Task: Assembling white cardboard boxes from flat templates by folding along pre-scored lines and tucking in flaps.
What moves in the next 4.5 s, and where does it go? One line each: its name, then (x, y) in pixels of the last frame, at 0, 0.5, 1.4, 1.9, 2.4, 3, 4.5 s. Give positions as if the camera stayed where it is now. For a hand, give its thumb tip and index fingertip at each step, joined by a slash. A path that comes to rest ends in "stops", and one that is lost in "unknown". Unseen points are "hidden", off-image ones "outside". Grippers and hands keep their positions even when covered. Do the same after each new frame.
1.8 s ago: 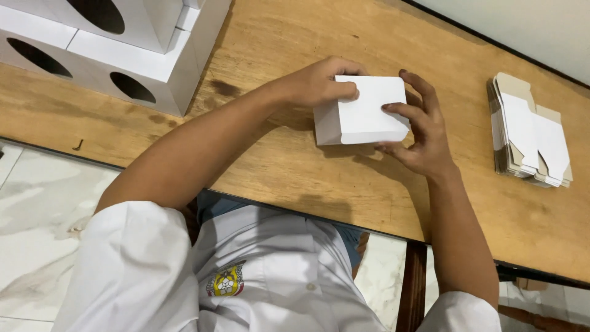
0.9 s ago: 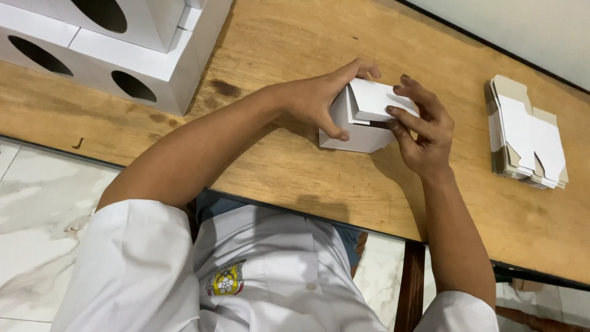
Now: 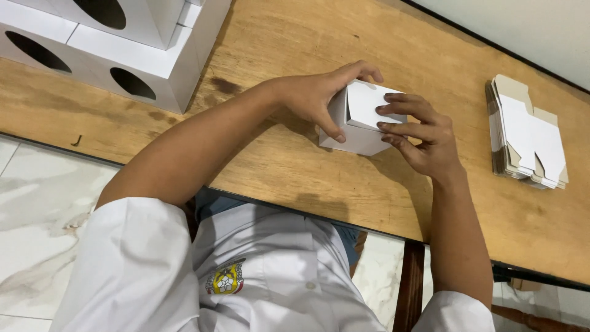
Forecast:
white cardboard box with oval window: (363, 116) (375, 109) (367, 91) (346, 35) outside outside outside
white cardboard box with oval window: (530, 132) (530, 132) (530, 132) (530, 132) hidden hidden (498, 69)
left hand: (341, 141)/(378, 84) (370, 117)/(371, 94) (354, 93)/(354, 82) (337, 37)/(341, 35) outside outside (437, 22)/outside
right hand: (382, 134)/(381, 129) (423, 102)/(400, 101) (386, 117)/(390, 90) (356, 65)/(359, 39) outside outside (516, 86)/(524, 74)

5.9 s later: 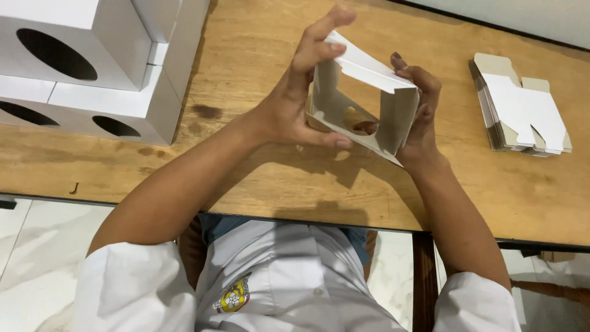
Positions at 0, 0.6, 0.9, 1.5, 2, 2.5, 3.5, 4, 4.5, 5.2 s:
white cardboard box with oval window: (362, 100) (365, 97) (356, 95) (367, 97) (352, 99) (346, 88) (357, 63) (351, 67) (350, 72) (349, 66)
left hand: (352, 147)/(342, 53) (350, 113)/(326, 72) (316, 81)/(313, 54) (353, 116)/(377, 91) (329, 103)/(349, 78) (327, 110)/(333, 83) (339, 88)/(319, 64) (335, 83)/(324, 60) (349, 107)/(335, 79) (345, 123)/(339, 99)
right hand: (428, 109)/(405, 75) (368, 143)/(426, 107) (398, 122)/(428, 111) (382, 106)/(393, 67) (361, 148)/(360, 87) (355, 122)/(355, 93) (390, 86)/(388, 102) (381, 135)/(374, 77) (368, 100)/(388, 87) (368, 107)/(382, 84)

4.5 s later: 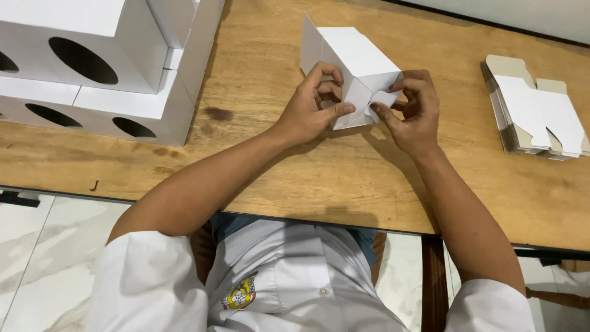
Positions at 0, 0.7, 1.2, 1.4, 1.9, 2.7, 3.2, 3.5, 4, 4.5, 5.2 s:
white cardboard box with oval window: (356, 74) (356, 69) (348, 72) (355, 76) (354, 96) (352, 93) (353, 94) (335, 115) (337, 115) (334, 118) (339, 116)
left hand: (356, 108)/(342, 82) (352, 124)/(346, 100) (347, 117)/(332, 102) (356, 120)/(337, 103) (358, 118)/(341, 105) (355, 108)/(338, 100) (331, 88)/(329, 78) (314, 82)/(334, 94) (330, 88)/(339, 59) (320, 135)/(324, 105) (327, 149)/(333, 88)
right hand: (375, 102)/(395, 89) (375, 109)/(389, 86) (373, 107)/(386, 90) (370, 108)/(382, 92) (365, 107)/(368, 99) (372, 100)/(374, 103) (377, 115)/(382, 104) (382, 122)/(378, 102) (369, 118)/(365, 112) (366, 156)/(377, 112) (359, 129)/(351, 122)

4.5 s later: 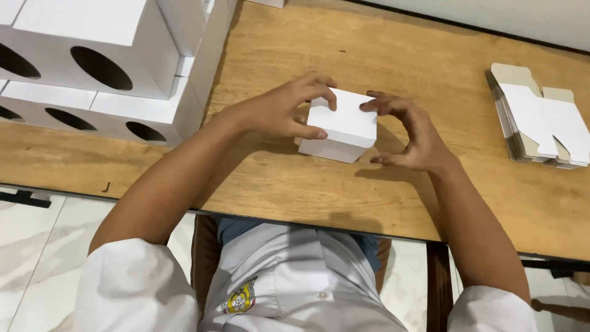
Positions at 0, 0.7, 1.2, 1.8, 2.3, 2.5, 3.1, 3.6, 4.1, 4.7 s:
white cardboard box with oval window: (339, 124) (344, 122) (342, 122) (355, 134) (337, 88) (333, 60) outside outside outside outside
left hand: (326, 140)/(330, 111) (332, 154)/(339, 94) (325, 117)/(339, 109) (328, 111)/(328, 95) (322, 97)/(331, 83) (319, 68)/(326, 50) (300, 8)/outside (307, 14)/outside (303, 15)/outside (334, 41)/(324, 26)
right hand: (371, 161)/(381, 118) (364, 134)/(356, 128) (365, 137)/(360, 133) (402, 109)/(379, 104) (358, 119)/(362, 89) (352, 85)/(359, 62) outside outside outside (345, 30)/outside

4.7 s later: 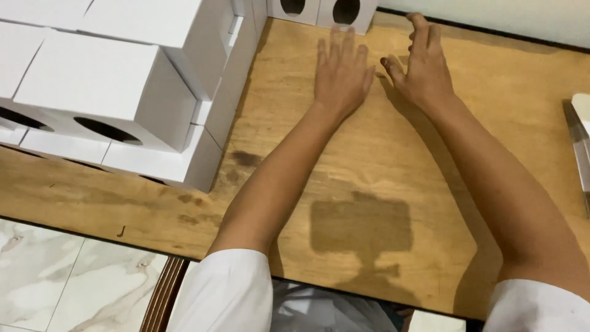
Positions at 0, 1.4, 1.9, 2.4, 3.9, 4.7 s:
white cardboard box with oval window: hidden (548, 101) (413, 197) (444, 204) (475, 225) (486, 235)
left hand: (372, 65)/(361, 47) (483, 147)/(436, 78) (379, 142)/(387, 107) (394, 173)/(371, 98) (411, 204)/(407, 134) (413, 187)/(415, 142)
right hand: (387, 57)/(408, 17) outside (434, 173)/(440, 129) (430, 179)/(467, 131) (433, 167)/(434, 158) (440, 170)/(431, 199)

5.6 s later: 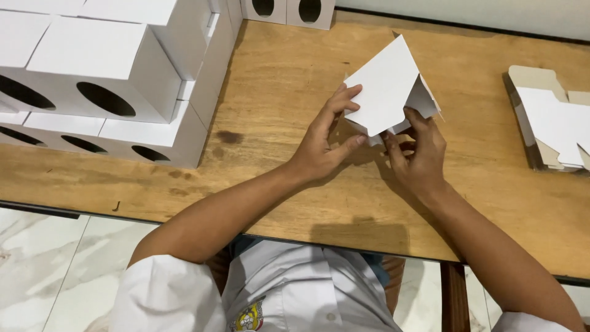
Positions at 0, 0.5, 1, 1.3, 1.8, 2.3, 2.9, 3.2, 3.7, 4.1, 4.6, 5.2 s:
white cardboard box with oval window: (391, 92) (387, 95) (370, 97) (376, 116) (369, 128) (375, 131) (383, 130) (378, 127) (374, 123) (382, 108) (372, 109) (369, 109)
left hand: (366, 139)/(360, 109) (360, 134)/(357, 108) (338, 117)/(333, 93) (353, 124)/(351, 105) (343, 125)/(352, 115) (359, 133)/(362, 122) (363, 144)/(369, 128) (360, 133)/(365, 119) (372, 133)/(367, 111) (371, 135)/(347, 99) (356, 129)/(343, 98) (368, 154)/(356, 112)
right hand: (389, 133)/(406, 108) (383, 142)/(395, 106) (413, 171)/(421, 147) (402, 149)/(396, 147) (383, 160)/(373, 165) (385, 147)/(413, 125) (374, 139)/(408, 109) (381, 145)/(379, 132) (406, 129)/(398, 112) (420, 127)/(429, 99) (407, 155)/(395, 123) (389, 136)/(412, 123)

